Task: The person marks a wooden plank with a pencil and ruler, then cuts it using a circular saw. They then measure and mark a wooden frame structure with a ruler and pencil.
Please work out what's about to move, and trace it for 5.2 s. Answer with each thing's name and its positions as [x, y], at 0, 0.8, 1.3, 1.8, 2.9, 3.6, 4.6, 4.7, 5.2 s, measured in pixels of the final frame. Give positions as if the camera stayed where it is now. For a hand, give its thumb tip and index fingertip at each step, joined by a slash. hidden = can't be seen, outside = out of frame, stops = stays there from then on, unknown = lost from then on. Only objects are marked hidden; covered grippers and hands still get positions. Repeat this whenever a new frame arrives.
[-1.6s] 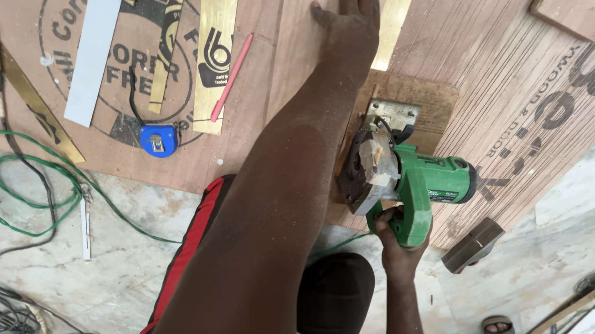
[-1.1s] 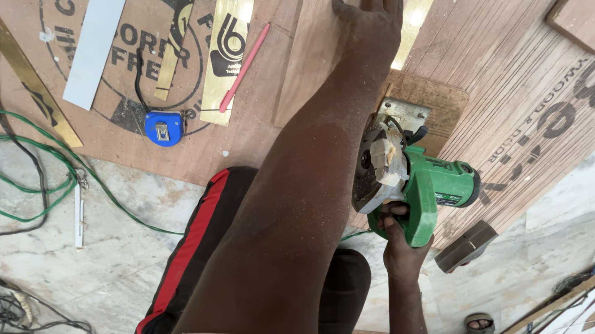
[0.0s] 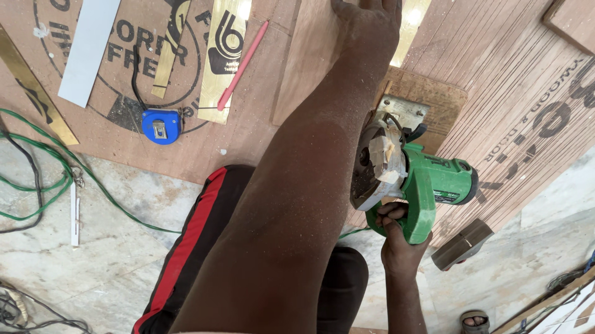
green circular saw: [407, 164] [411, 153] [414, 146] [417, 140] [425, 128] [429, 119] [437, 106] [437, 104] [442, 98]
left hand: [363, 55]/outside [367, 51]/outside [365, 47]/outside [368, 48]/outside [363, 47]/outside [362, 44]/outside [359, 36]/outside stops
right hand: [387, 222]/[392, 214] [392, 210]/[397, 203] [397, 205]/[399, 197] [401, 199]/[404, 190] [407, 188]/[410, 181] [411, 180]/[415, 172] [418, 168]/[423, 160] [419, 168]/[423, 160] [422, 161]/[428, 154]

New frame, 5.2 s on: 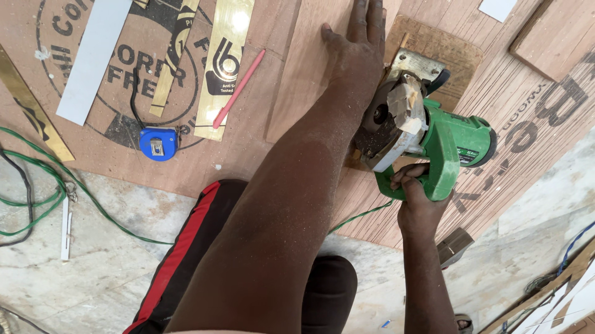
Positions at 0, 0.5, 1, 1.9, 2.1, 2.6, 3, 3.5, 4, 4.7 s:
green circular saw: [423, 122] [424, 117] [426, 112] [432, 101] [433, 100] [435, 94] [437, 88] [439, 83] [442, 77] [444, 71]
right hand: [406, 179]/[412, 173] [409, 174]/[415, 167] [412, 170]/[416, 164] [419, 160]/[420, 156] [420, 159]/[423, 152] [422, 153]/[425, 147] [424, 147]/[429, 141] [427, 143]/[432, 136] [431, 139]/[435, 131] [435, 133]/[438, 125]

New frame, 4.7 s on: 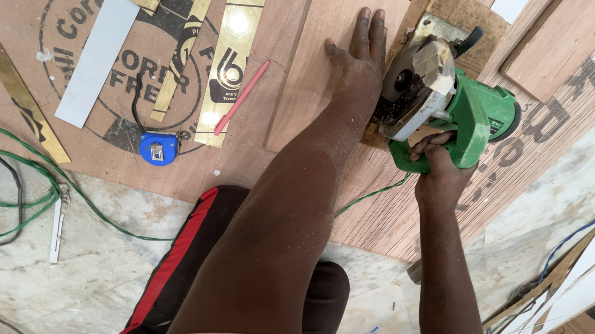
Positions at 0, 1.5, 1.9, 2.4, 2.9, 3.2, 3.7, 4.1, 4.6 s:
green circular saw: [442, 91] [448, 78] [450, 74] [451, 70] [453, 66] [454, 64] [458, 59] [461, 56] [492, 57]
left hand: [349, 74]/[381, 25] [350, 79]/[381, 26] [348, 80]/[379, 28] [349, 83]/[381, 26] [349, 81]/[379, 27] [348, 84]/[380, 27] [345, 89]/[379, 28] [345, 78]/[382, 26] [340, 71]/[377, 26]
right hand: [431, 148]/[435, 142] [438, 137]/[443, 127] [441, 133]/[445, 124] [445, 129]/[448, 120] [447, 125]/[448, 118] [448, 123]/[451, 114] [451, 119]/[454, 109] [455, 114]/[460, 103] [518, 103]/[527, 78]

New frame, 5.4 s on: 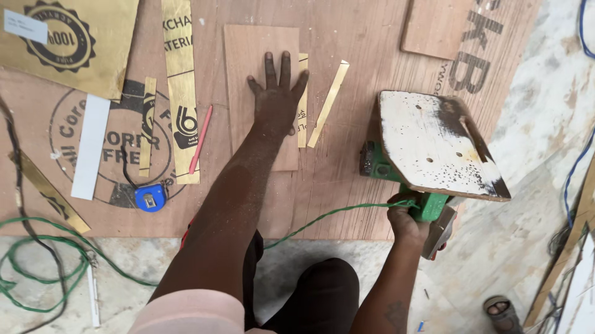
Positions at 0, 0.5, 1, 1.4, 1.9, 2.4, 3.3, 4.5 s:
green circular saw: [430, 156] [425, 161] [421, 161] [421, 161] [421, 161] [421, 161] [421, 161] [432, 173]
small rectangular plywood board: [263, 97] [233, 96] [228, 96] stops
gold laminate strip with black lettering: [303, 100] [303, 100] [303, 100] [303, 100] [302, 95] [300, 126] [289, 241] [460, 296]
gold laminate strip with black logo marks: [48, 191] [48, 191] [48, 191] [48, 191] [48, 191] [36, 183] [258, 202] [455, 328]
pink pencil: [201, 139] [201, 139] [201, 139] [201, 139] [182, 135] [30, 195] [255, 173] [381, 220]
left hand: [291, 133]/[304, 69] [279, 116]/[276, 87] [138, 128]/[124, 123] [151, 170]/[144, 161] [177, 161]/[165, 153] [63, 205]/[41, 210] [258, 206]/[260, 208] [420, 245]/[407, 240]
right hand: [428, 193]/[423, 189] [408, 195]/[401, 186] [312, 185]/[305, 193] [295, 138]/[309, 137] [283, 136]/[302, 137] [284, 158]/[290, 156] [286, 239]/[292, 231] [437, 330]/[435, 320]

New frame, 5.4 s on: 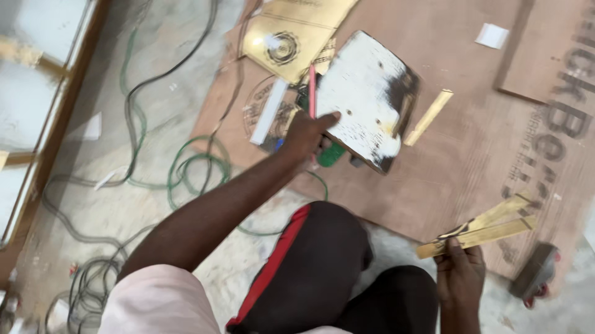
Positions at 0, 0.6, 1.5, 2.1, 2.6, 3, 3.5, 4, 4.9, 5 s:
green circular saw: [361, 104] [153, 134] [169, 153] stops
gold laminate strip with black lettering: [488, 218] [393, 179] [376, 152] [345, 134] [334, 124] [339, 120] [375, 115] [379, 108] stops
gold laminate strip with black logo marks: [476, 238] [398, 194] hidden hidden hidden hidden hidden hidden hidden hidden
pink pencil: [312, 95] [101, 145] [365, 145] [337, 123] [333, 122] [334, 121] [382, 122] stops
metal hand plane with red knob: [535, 274] [535, 274] [535, 274] [541, 270] [427, 185] [404, 153] [490, 196] [496, 200] stops
long wooden plank: [539, 46] [539, 46] [539, 46] [539, 46] [539, 46] [539, 46] [539, 46] [539, 46] [516, 69] [504, 80]
left hand: [338, 114]/[333, 130] [125, 140]/[126, 143] [368, 158]/[376, 159] [352, 138]/[351, 138] [335, 132]/[326, 126] [340, 128]/[336, 123] [373, 116]/[378, 107] [376, 111]/[381, 101] stops
right hand: [454, 240]/[457, 234] [381, 204]/[379, 201] [374, 169]/[376, 167] [519, 275]/[544, 282] [419, 196]/[436, 190] [398, 163]/[415, 159] [474, 199]/[497, 205] [454, 114]/[478, 103] [476, 93]/[525, 79] [460, 108]/[507, 96]

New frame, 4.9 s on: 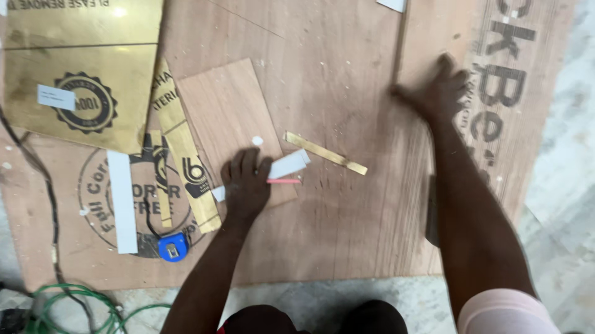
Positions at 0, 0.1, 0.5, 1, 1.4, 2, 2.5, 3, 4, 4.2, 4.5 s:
gold laminate strip with black lettering: [270, 173] [271, 174] [270, 184] [263, 224] [301, 251] [322, 252] [338, 250] [306, 242] outside outside hidden
pink pencil: [281, 181] [281, 183] [279, 191] [253, 206] [285, 241] [304, 249] [323, 264] [300, 263] outside outside hidden
long wooden plank: [435, 42] [423, 61] [372, 152] [369, 158] [358, 172] [353, 177] stops
left hand: [266, 172]/[268, 158] [267, 174]/[269, 161] [268, 187]/[268, 175] [269, 228]/[281, 217] [305, 253]/[314, 235] [330, 256]/[326, 239] [344, 271]/[348, 251] [314, 263]/[322, 247] outside unknown
right hand: [393, 93]/[449, 59] [378, 120]/[432, 90] [326, 256]/[376, 232] [315, 271]/[367, 246] [313, 274]/[360, 254] [329, 295]/[327, 283] [341, 294]/[339, 283] [323, 283]/[319, 284] outside outside unknown

